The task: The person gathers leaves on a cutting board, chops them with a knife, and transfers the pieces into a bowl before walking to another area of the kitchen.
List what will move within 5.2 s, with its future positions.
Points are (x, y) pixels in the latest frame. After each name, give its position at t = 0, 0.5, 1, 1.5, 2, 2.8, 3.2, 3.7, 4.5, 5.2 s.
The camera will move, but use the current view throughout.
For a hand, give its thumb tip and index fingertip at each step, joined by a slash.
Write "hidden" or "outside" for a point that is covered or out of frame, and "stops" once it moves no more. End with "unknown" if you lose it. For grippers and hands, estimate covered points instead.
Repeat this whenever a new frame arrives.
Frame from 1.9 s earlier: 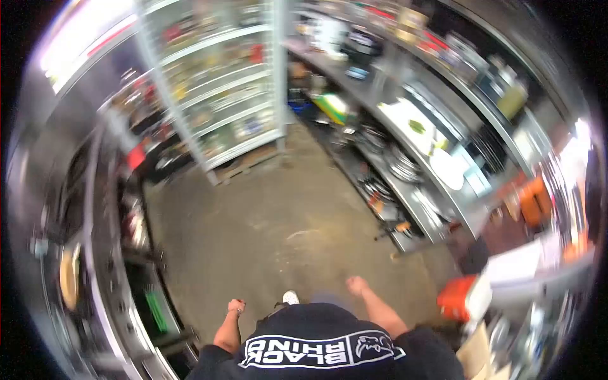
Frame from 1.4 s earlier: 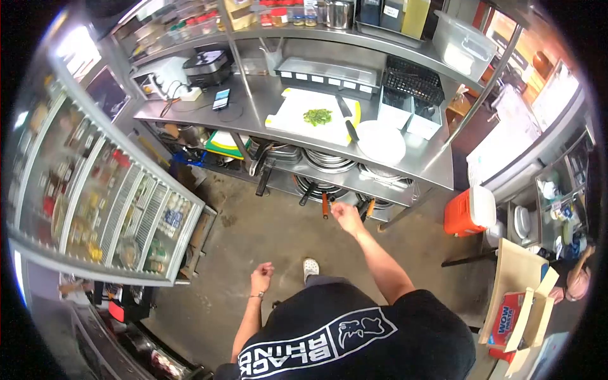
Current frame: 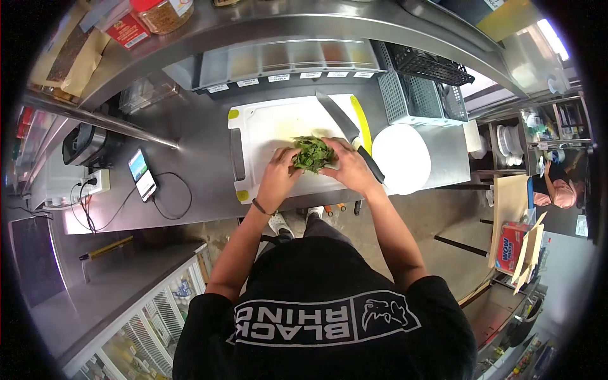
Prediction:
black-handled chef's knife: (351, 135) (351, 135) (351, 135) (351, 135) (351, 135) (351, 135) (351, 135) (351, 135) (349, 132) (330, 157)
left hand: (300, 171)/(299, 150) (307, 164)/(306, 150) (304, 154)/(301, 149) (309, 162)/(308, 153) (307, 156)/(306, 150) (304, 157)/(303, 151) (312, 163)/(311, 150) (312, 162)/(313, 151) (312, 156)/(313, 150) (313, 156)/(312, 149)
right hand: (321, 170)/(323, 139) (317, 162)/(313, 152) (317, 176)/(314, 156) (316, 154)/(312, 146) (315, 162)/(313, 144) (319, 155)/(312, 149) (319, 155)/(316, 150) (324, 154)/(318, 145) (341, 146)/(338, 137) (340, 171)/(344, 166)

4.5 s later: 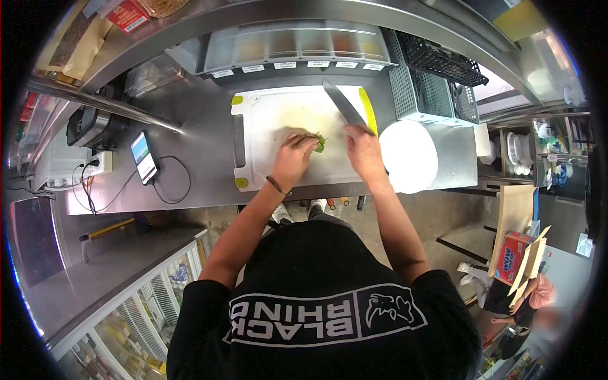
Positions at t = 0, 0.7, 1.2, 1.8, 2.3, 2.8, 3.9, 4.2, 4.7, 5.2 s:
black-handled chef's knife: (355, 124) (334, 149) (329, 155) (321, 139) (329, 155) (320, 144) (316, 142) (315, 138) (324, 158) (314, 143)
right hand: (346, 139)/(343, 129) (343, 164)/(347, 159) (339, 173)/(341, 164) (332, 163)/(335, 154) (340, 175)/(342, 168) (331, 168)/(335, 157) (326, 168)/(327, 153) (324, 160)/(327, 153) (333, 176)/(337, 171) (327, 168)/(328, 158)

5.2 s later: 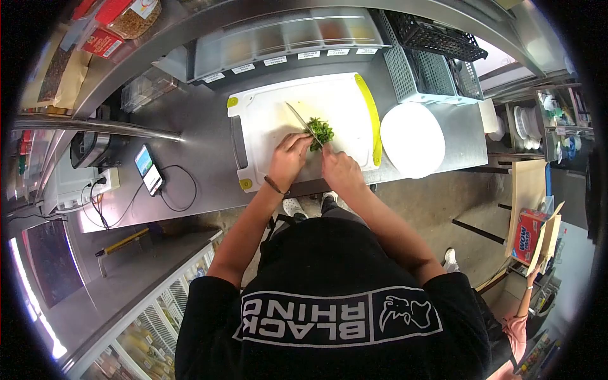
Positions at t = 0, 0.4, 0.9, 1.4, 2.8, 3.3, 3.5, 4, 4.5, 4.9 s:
black-handled chef's knife: (314, 136) (317, 140) (322, 148) (318, 143) (317, 143) (318, 151) (313, 145) (315, 148) (315, 145) (310, 148)
right hand: (330, 160)/(330, 150) (330, 163)/(331, 150) (337, 165)/(339, 164) (331, 160)/(332, 155) (330, 161)/(333, 155) (334, 171)/(335, 167) (329, 167)/(327, 155) (330, 168)/(329, 154) (331, 163)/(332, 157) (327, 169)/(328, 161)

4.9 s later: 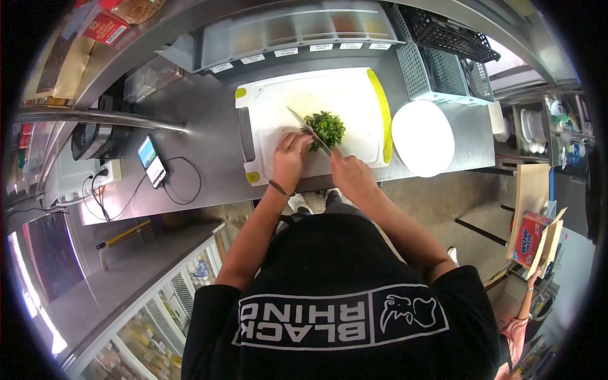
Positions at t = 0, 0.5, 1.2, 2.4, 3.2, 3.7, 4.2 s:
black-handled chef's knife: (320, 142) (313, 135) (323, 149) (317, 148) (315, 144) (304, 146) (337, 135)
left hand: (308, 142)/(309, 137) (306, 143)/(308, 138) (305, 146)/(307, 142) (304, 144)/(298, 142) (296, 152)/(297, 142) (296, 149)/(293, 144) (300, 144)/(296, 136)
right hand: (337, 164)/(338, 156) (329, 155)/(330, 148) (338, 168)/(341, 165) (332, 167)/(334, 159) (329, 160)/(331, 155) (323, 167)/(323, 163) (347, 156)/(353, 153)

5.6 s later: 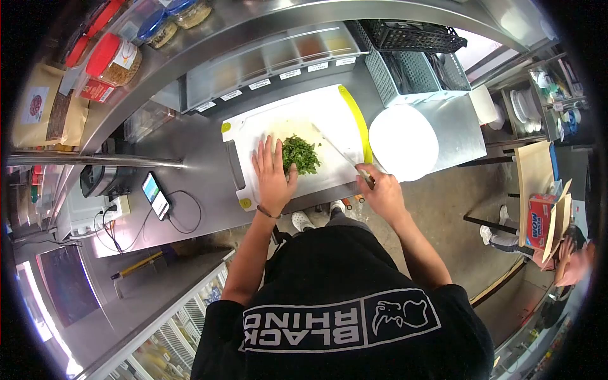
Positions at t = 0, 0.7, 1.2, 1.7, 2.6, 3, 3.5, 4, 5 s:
bunch of green leaves: (299, 155) (295, 156) (295, 161) (279, 163) (279, 163) (279, 166) (281, 162) (301, 152) (401, 145)
black-handled chef's knife: (349, 160) (332, 140) (326, 162) (335, 177) (293, 116) stops
left hand: (293, 167)/(283, 140) (288, 161)/(260, 138) (283, 162)/(259, 140) (319, 189)/(311, 160) (279, 191)/(268, 173) (283, 174)/(271, 155) (274, 163)/(270, 158) (263, 169)/(261, 164) (264, 169)/(262, 166)
right hand: (356, 181)/(360, 170) (337, 158)/(335, 148) (339, 168)/(334, 159) (339, 172)/(336, 177) (303, 128)/(295, 117) (289, 184)/(279, 141) (285, 165)/(283, 154) (296, 138)/(296, 144) (415, 135)/(413, 129)

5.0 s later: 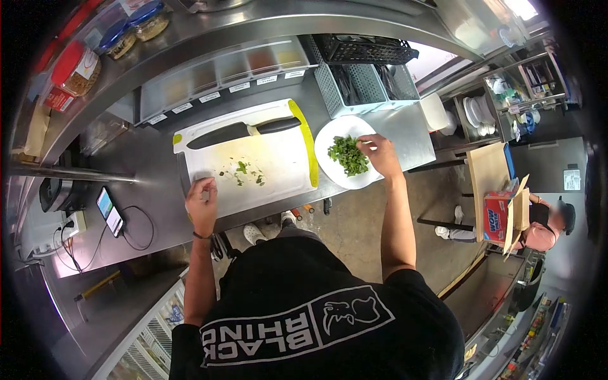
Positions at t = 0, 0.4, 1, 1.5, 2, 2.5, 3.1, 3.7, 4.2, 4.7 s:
left hand: (213, 182)/(211, 179) (213, 183)/(212, 179) (223, 179)/(218, 165) (200, 188)/(196, 177) (211, 191)/(211, 178) (194, 191)/(193, 180) (212, 195)/(213, 185) (219, 190)/(222, 181) (212, 192)/(208, 185) (218, 192)/(214, 188)
right hand: (361, 144)/(359, 139) (364, 144)/(363, 141) (256, 195)/(253, 170) (229, 188)/(224, 174) (253, 186)/(247, 170) (252, 195)/(246, 185) (253, 185)/(247, 170) (247, 184)/(242, 177) (360, 152)/(359, 144) (267, 190)/(265, 182)

